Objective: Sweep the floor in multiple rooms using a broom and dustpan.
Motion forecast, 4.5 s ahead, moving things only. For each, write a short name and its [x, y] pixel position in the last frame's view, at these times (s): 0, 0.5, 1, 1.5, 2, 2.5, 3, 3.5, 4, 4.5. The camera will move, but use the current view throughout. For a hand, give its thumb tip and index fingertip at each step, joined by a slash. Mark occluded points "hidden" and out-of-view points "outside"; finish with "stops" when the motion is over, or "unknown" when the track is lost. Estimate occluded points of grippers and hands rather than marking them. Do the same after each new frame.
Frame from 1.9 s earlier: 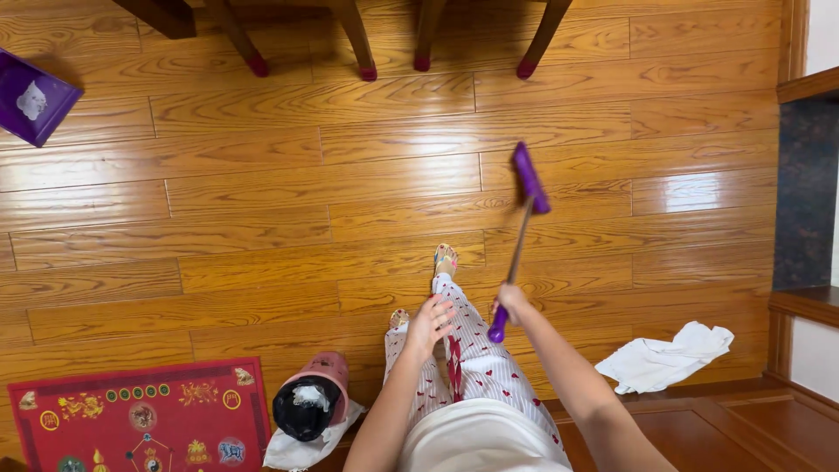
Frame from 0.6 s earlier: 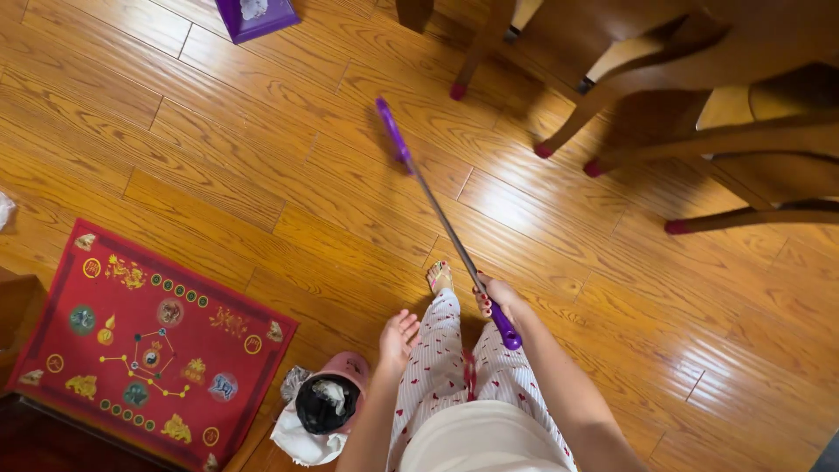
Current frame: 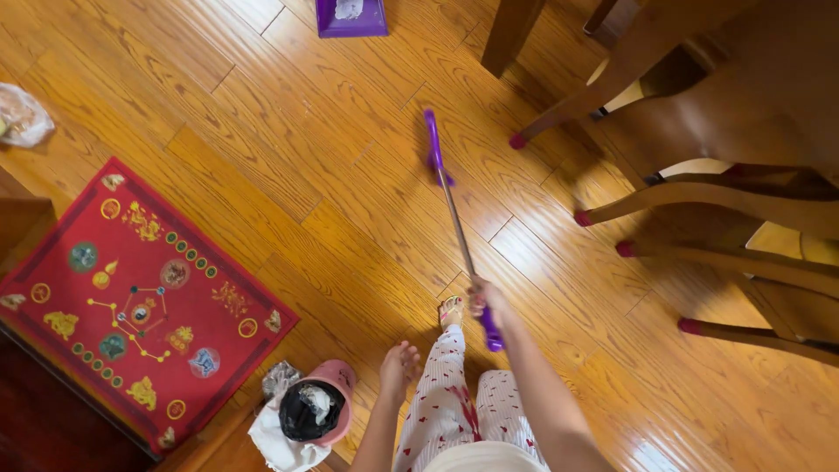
purple broom with metal handle: [454, 212] [426, 237] [360, 340] [352, 276] [387, 323] [306, 262] [281, 266] [207, 275] [173, 193] [202, 156]
left hand: [403, 344]/[408, 341] [406, 358]/[412, 354] [405, 354]/[409, 343] [459, 358]/[462, 350] [453, 339]/[455, 332] [407, 337]/[411, 330] [318, 360]/[324, 354] [280, 329]/[289, 324] [207, 258]/[218, 254] [194, 235]/[205, 233]
right hand: [474, 277]/[470, 291] [434, 290]/[435, 305] [416, 334]/[428, 341] [404, 268]/[409, 273] [435, 288]/[441, 285] [364, 283]/[373, 287] [327, 249]/[329, 254] [257, 263]/[259, 268] [211, 240]/[212, 245] [248, 168]/[246, 173]

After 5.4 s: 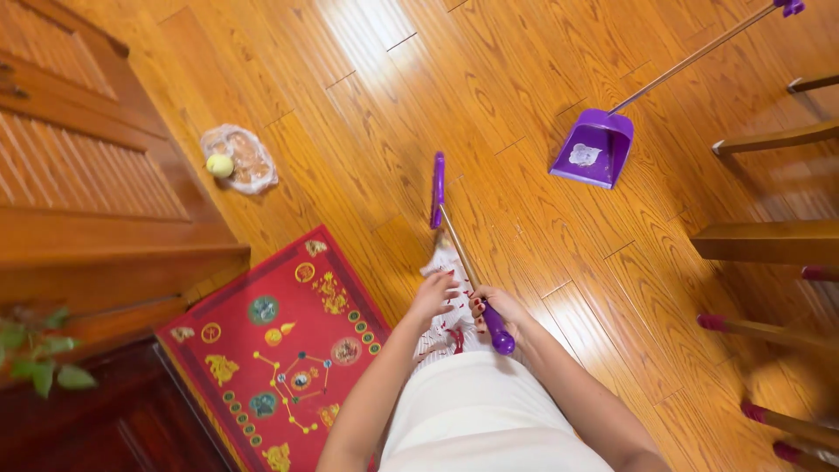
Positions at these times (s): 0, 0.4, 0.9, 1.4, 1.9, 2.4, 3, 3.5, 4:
purple broom with metal handle: [454, 237] [469, 144] [409, 18] outside [452, 0] [505, 31] [551, 125] [613, 141] [702, 120]
left hand: [449, 277]/[452, 276] [478, 179]/[480, 185] [416, 54]/[415, 62] [348, 4]/[351, 19] [391, 17]/[392, 35] [418, 37]/[414, 52] [495, 95]/[488, 104] [582, 84]/[581, 91] [687, 59]/[708, 37]
right hand: [473, 296]/[473, 296] [468, 184]/[472, 186] [411, 61]/[413, 64] [389, 10]/[391, 16] [420, 25]/[415, 30] [495, 66]/[489, 65] [525, 162]/[522, 158] [578, 139]/[571, 141] [654, 97]/[650, 93]

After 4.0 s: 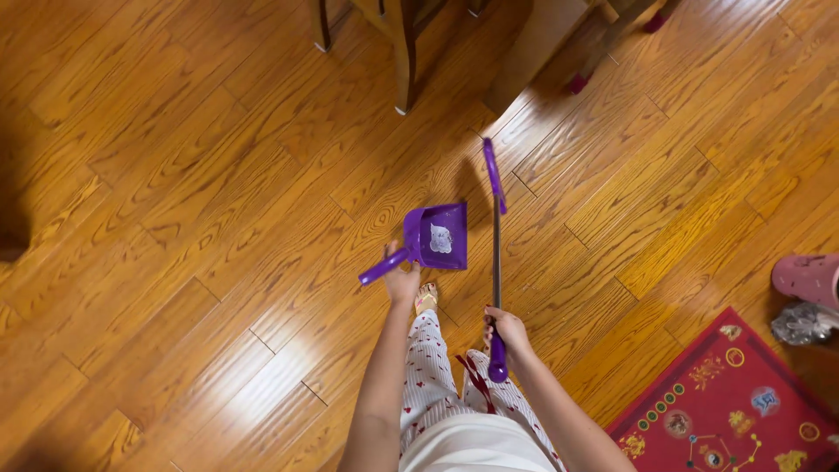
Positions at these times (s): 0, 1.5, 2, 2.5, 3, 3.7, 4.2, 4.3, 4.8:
purple broom with metal handle: [497, 252] [543, 307] [562, 358] [490, 369] [532, 375] [587, 363] [529, 350] [508, 361] [489, 377]
purple long-handled dustpan: [434, 237] [430, 291] [442, 307] [431, 311] [427, 313] [449, 307] [449, 314] [451, 313] [434, 309]
left hand: [416, 259]/[391, 244] [403, 367]/[405, 375] [417, 354]/[414, 368] [421, 361]/[412, 369] [432, 375]/[423, 380] [447, 364]/[443, 366] [452, 373]/[448, 372] [450, 375]/[447, 371] [424, 377]/[419, 369]
right hand: [488, 309]/[488, 317] [529, 362]/[532, 350] [542, 436]/[549, 419] [453, 429]/[465, 419] [493, 394]/[489, 392] [544, 382]/[551, 377] [480, 408]/[500, 397] [462, 421]/[482, 410] [442, 405]/[457, 397]

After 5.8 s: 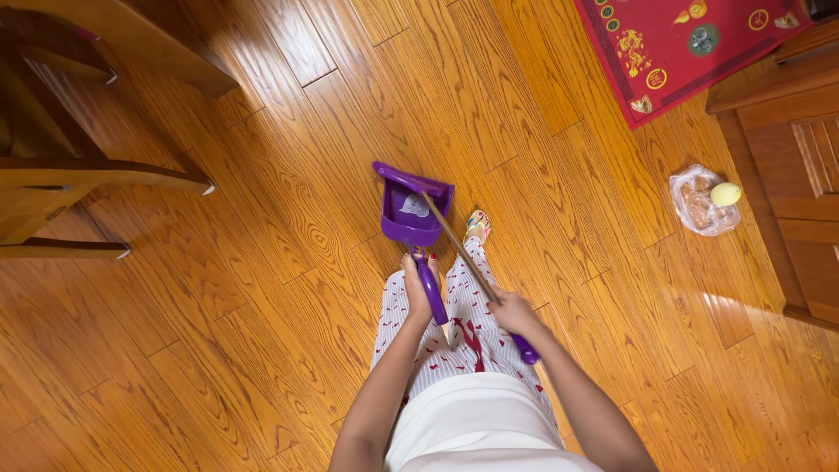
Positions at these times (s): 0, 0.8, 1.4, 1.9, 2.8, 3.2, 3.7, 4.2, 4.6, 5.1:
purple broom with metal handle: [459, 248] [418, 250] [407, 261] [429, 228] [375, 270] [371, 320] [366, 331] [379, 312] [389, 315] [379, 342]
purple long-handled dustpan: [414, 215] [368, 239] [367, 249] [373, 261] [322, 312] [313, 317] [311, 324] [315, 328] [319, 321] [327, 331]
left hand: [432, 258]/[422, 260] [381, 286]/[375, 292] [376, 291]/[369, 297] [379, 301]/[372, 306] [330, 364]/[328, 369] [322, 367]/[318, 373] [318, 372]/[314, 377] [314, 375]/[308, 378] [316, 376]/[310, 379] [316, 370]/[308, 373]
right hand: [489, 306]/[490, 284] [457, 302]/[456, 280] [447, 311]/[440, 294] [454, 284]/[456, 269] [402, 319]/[402, 308] [407, 365]/[406, 345] [401, 379]/[397, 356] [400, 365]/[400, 340] [421, 374]/[421, 343] [410, 400]/[406, 368]

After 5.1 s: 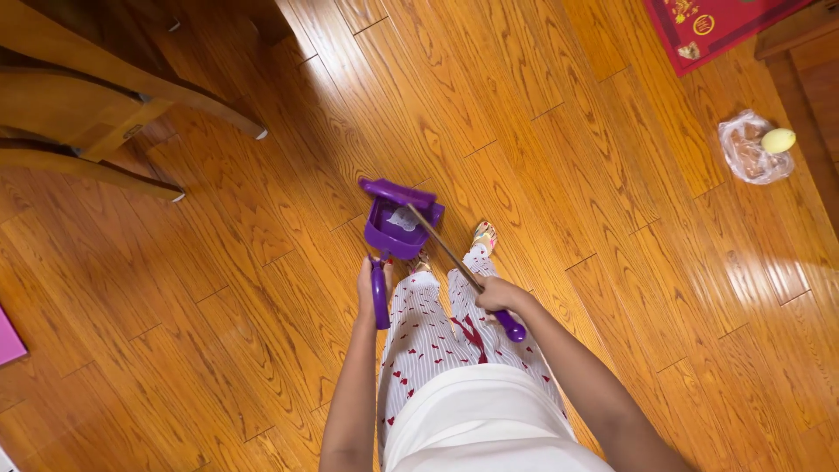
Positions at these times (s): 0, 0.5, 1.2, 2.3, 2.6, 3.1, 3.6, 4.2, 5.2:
purple broom with metal handle: [446, 249] [434, 208] [403, 261] [391, 277] [375, 287] [354, 291] [353, 284] [374, 295] [422, 286]
purple long-handled dustpan: [400, 227] [382, 232] [352, 264] [352, 272] [353, 277] [347, 279] [347, 280] [353, 282] [363, 270]
left hand: [389, 265]/[381, 268] [375, 297]/[372, 304] [353, 324]/[355, 332] [341, 343]/[345, 342] [369, 340]/[352, 339] [369, 335]/[352, 336] [367, 321]/[352, 328] [362, 323]/[362, 315] [366, 314]/[368, 311]
right hand: [481, 302]/[472, 277] [472, 262]/[477, 264] [443, 301]/[433, 279] [422, 312]/[421, 299] [392, 312]/[393, 311] [358, 312]/[367, 323] [362, 306]/[367, 315] [396, 322]/[396, 332] [446, 333]/[448, 315]

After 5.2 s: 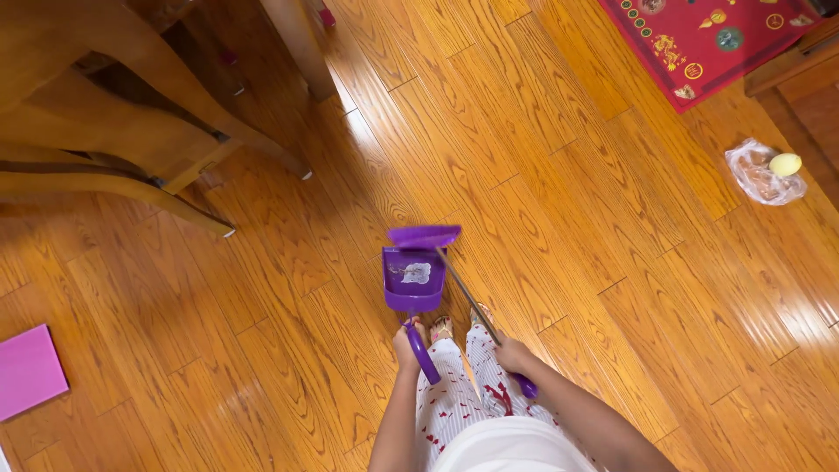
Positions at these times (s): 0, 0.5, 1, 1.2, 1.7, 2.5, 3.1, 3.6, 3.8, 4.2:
purple broom with metal handle: [467, 296] [452, 274] [459, 291] [457, 302] [496, 209] [541, 185] [534, 187] [552, 47] outside outside
purple long-handled dustpan: [413, 279] [410, 284] [411, 286] [414, 286] [451, 242] [516, 147] [510, 147] [504, 90] [485, 42] outside
left hand: [417, 320]/[418, 320] [414, 330]/[413, 325] [417, 331]/[414, 326] [414, 333]/[411, 325] [449, 281]/[448, 272] [509, 188]/[506, 186] [507, 186]/[505, 188] [483, 138]/[480, 135] [475, 95]/[472, 95] outside
right hand: [494, 340]/[493, 324] [484, 323]/[483, 309] [496, 342]/[493, 322] [486, 353]/[485, 328] [523, 262]/[524, 270] [568, 221]/[565, 214] [562, 227]/[559, 215] [594, 119]/[595, 121] [571, 58]/[580, 66] outside

